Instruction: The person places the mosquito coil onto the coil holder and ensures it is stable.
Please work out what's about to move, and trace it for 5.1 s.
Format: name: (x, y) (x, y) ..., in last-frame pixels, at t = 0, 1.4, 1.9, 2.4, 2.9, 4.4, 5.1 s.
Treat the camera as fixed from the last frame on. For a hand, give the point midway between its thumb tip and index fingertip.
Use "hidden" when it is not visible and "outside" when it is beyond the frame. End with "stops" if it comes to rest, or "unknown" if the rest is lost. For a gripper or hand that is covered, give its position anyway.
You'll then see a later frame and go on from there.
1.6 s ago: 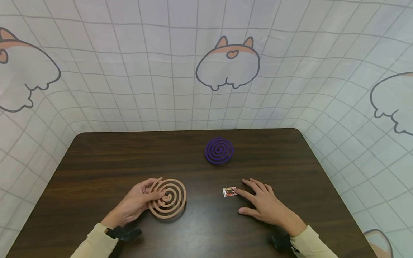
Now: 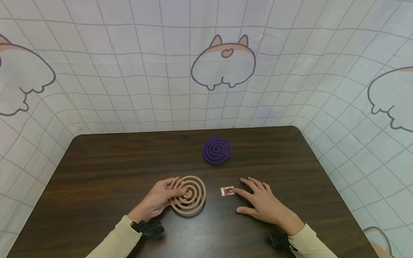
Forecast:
tan spiral mosquito coil: (187, 194) (202, 187) (208, 187) (211, 188) (215, 189) (221, 189) (223, 190)
left hand: (185, 183) (201, 180) (206, 179) (209, 180) (213, 181) (218, 183) (220, 183)

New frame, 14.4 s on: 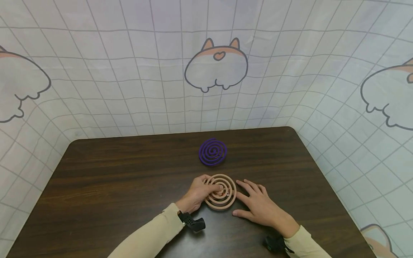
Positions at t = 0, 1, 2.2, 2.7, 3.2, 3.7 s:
left hand: (219, 182) (220, 183) (219, 183) (219, 183) (217, 182) (211, 178)

